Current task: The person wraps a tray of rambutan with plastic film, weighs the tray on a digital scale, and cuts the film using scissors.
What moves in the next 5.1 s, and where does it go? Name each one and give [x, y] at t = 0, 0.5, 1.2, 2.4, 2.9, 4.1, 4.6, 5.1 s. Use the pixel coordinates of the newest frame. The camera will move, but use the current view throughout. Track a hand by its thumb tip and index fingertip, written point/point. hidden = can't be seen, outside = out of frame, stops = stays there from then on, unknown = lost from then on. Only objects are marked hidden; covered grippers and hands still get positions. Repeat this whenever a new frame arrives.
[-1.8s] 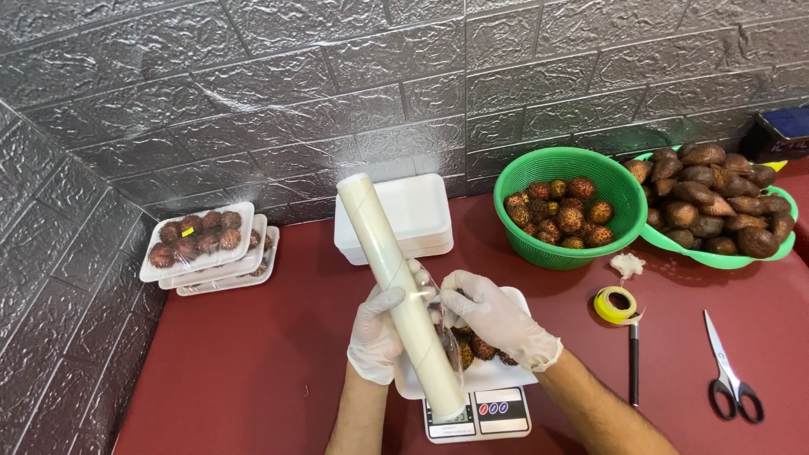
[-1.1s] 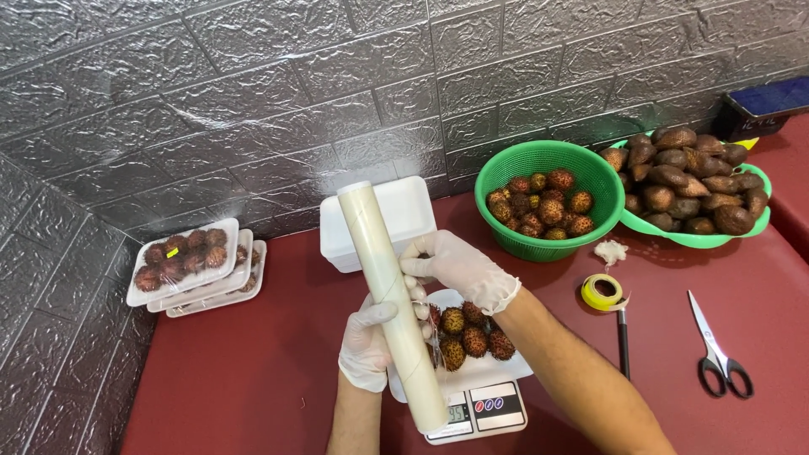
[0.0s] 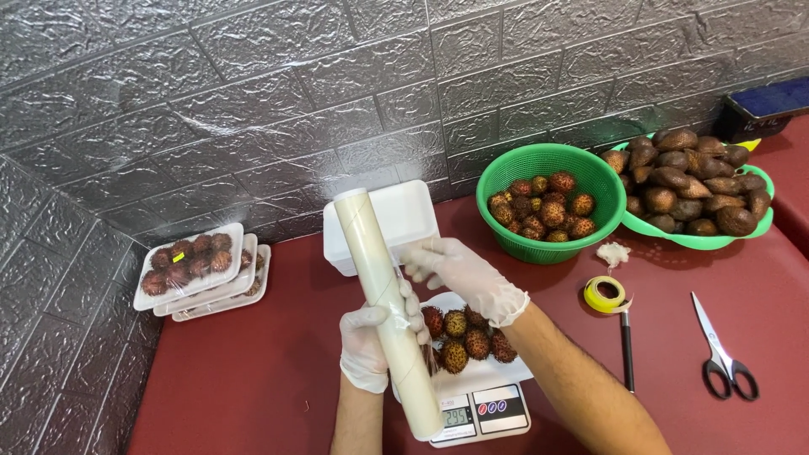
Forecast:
roll of plastic film: [388, 312] [394, 315] [391, 312] [398, 312] [403, 310] [405, 316] [400, 339] [391, 343]
left hand: [384, 314]/[407, 291] [386, 318]/[411, 298] [382, 315]/[407, 294] [410, 297]/[415, 283] [422, 296]/[413, 288] [406, 290]/[417, 289] [379, 309]/[397, 286] [373, 298]/[391, 286]
right hand: [401, 251]/[404, 268] [388, 244]/[390, 248] [416, 234]/[411, 246] [418, 267]/[419, 277] [438, 265]/[437, 273] [439, 263]/[435, 269] [424, 283]/[429, 292] [428, 281]/[431, 289]

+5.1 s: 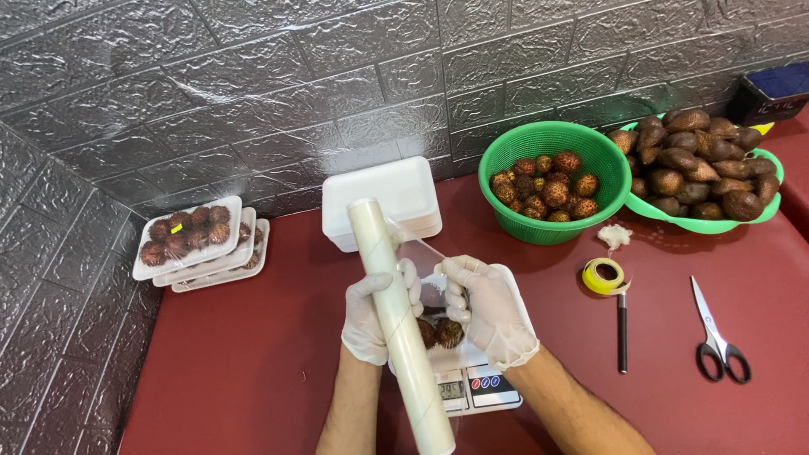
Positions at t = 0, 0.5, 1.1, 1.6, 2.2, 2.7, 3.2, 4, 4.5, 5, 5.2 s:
roll of plastic film: [399, 324] [399, 325] [407, 318] [413, 317] [411, 318] [400, 316] [392, 324] [380, 321] [364, 324] [357, 332] [358, 339]
left hand: [383, 278]/[400, 266] [388, 279]/[409, 255] [411, 281]/[427, 262] [429, 278]/[424, 275] [428, 284]/[422, 283] [427, 288]/[414, 286] [407, 291]/[400, 289] [395, 293]/[389, 290] [383, 295]/[365, 290] [374, 300]/[355, 297] [369, 303]/[357, 303]
right hand: [439, 262]/[442, 271] [459, 247]/[456, 252] [500, 244]/[502, 250] [525, 256]/[524, 264] [548, 264]/[549, 271] [548, 267]/[553, 273] [543, 272]/[545, 280] [550, 274]/[548, 281] [544, 276]/[543, 281] [541, 279]/[541, 283] [539, 283]/[539, 287]

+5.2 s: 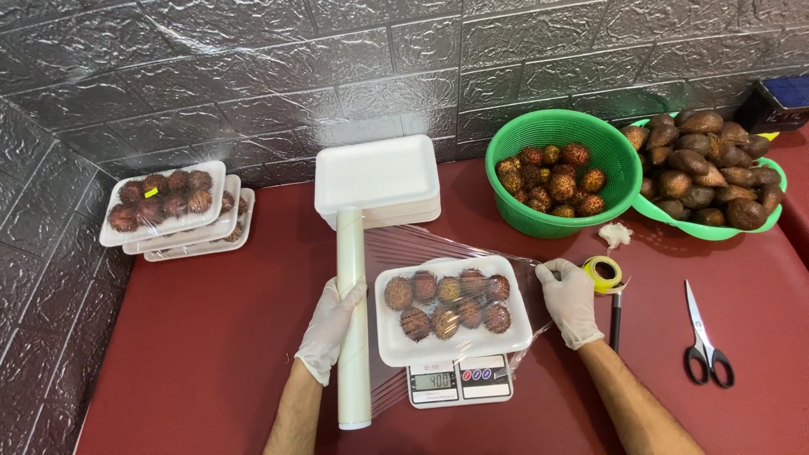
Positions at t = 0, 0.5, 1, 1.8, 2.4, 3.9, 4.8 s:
roll of plastic film: [353, 316] [355, 328] [357, 330] [357, 337] stops
left hand: [367, 280]/[352, 279] [373, 291]/[343, 287] [369, 300]/[342, 267] [366, 314]/[368, 285] stops
right hand: [537, 271]/[536, 274] [529, 274]/[533, 272] [526, 277]/[521, 273] [512, 293]/[502, 278] [508, 289]/[493, 288] [503, 282]/[488, 291] [505, 272]/[480, 273]

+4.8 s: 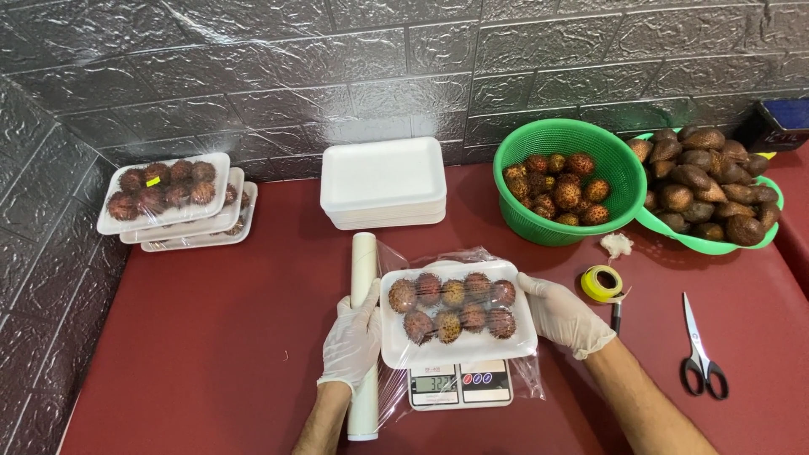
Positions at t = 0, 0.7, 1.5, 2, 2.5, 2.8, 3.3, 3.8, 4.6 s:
roll of plastic film: [364, 335] [364, 336] [366, 334] [370, 334] [375, 329] [376, 329] [373, 329] [354, 335] [341, 334]
white foam tray of rambutan: [458, 313] [457, 316] [458, 314] [462, 314] [468, 309] stops
left hand: [374, 313]/[375, 281] [375, 313]/[376, 282] [377, 311]/[376, 281] [381, 311]/[379, 281] [386, 306]/[385, 277] [387, 307]/[386, 277] [384, 305]/[381, 274] [371, 309]/[345, 264] [353, 297]/[343, 264]
right hand: [515, 276]/[489, 276] [515, 280]/[489, 282] [514, 279]/[501, 282] [519, 277]/[499, 280] [522, 273]/[502, 277] [524, 275]/[505, 275] [523, 275]/[504, 277] [526, 274]/[513, 278] [523, 273]/[515, 274]

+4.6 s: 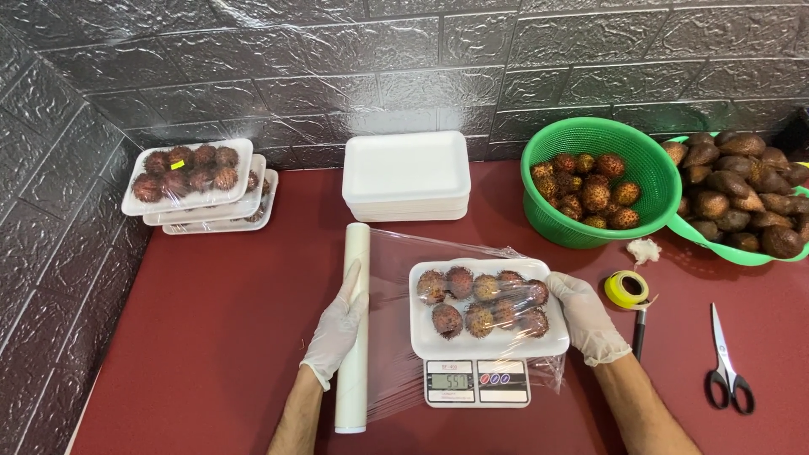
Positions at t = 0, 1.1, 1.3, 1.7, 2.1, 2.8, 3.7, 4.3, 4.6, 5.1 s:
roll of plastic film: [354, 326] [329, 326] [331, 324] [335, 323] [337, 323] [342, 321] [342, 321] [337, 320] stops
black-handled scissors: [723, 364] [723, 364] [723, 364] [723, 364] [723, 364] [723, 364] [701, 360] [422, 437] outside [357, 431]
left hand: [368, 290]/[359, 256] [356, 289]/[334, 307] [356, 290]/[333, 306] [352, 285]/[342, 297] [355, 285]/[344, 296] [357, 282]/[351, 289] [356, 282]/[349, 292] [351, 282]/[346, 292] stops
right hand: [540, 274]/[532, 275] [542, 274]/[533, 273] [539, 272]/[530, 271] [539, 272]/[530, 270] [544, 270]/[535, 272] [688, 331]/[689, 329] [698, 375]/[709, 344] outside/[414, 449] outside outside/[351, 452]

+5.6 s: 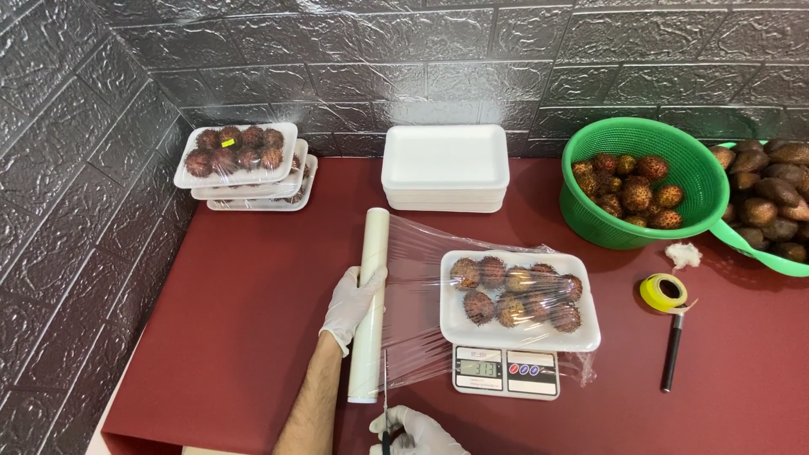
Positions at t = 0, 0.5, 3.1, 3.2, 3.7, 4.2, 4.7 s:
black-handled scissors: [386, 408] [384, 409] [387, 419] [388, 416] [388, 400] [390, 389] [390, 375]
right hand: [370, 450]/[373, 432] [373, 427]/[378, 433] [375, 433]/[380, 438] [376, 432]/[380, 437] [376, 446]/[376, 423] [377, 434]/[379, 415] [378, 412]/[381, 396]

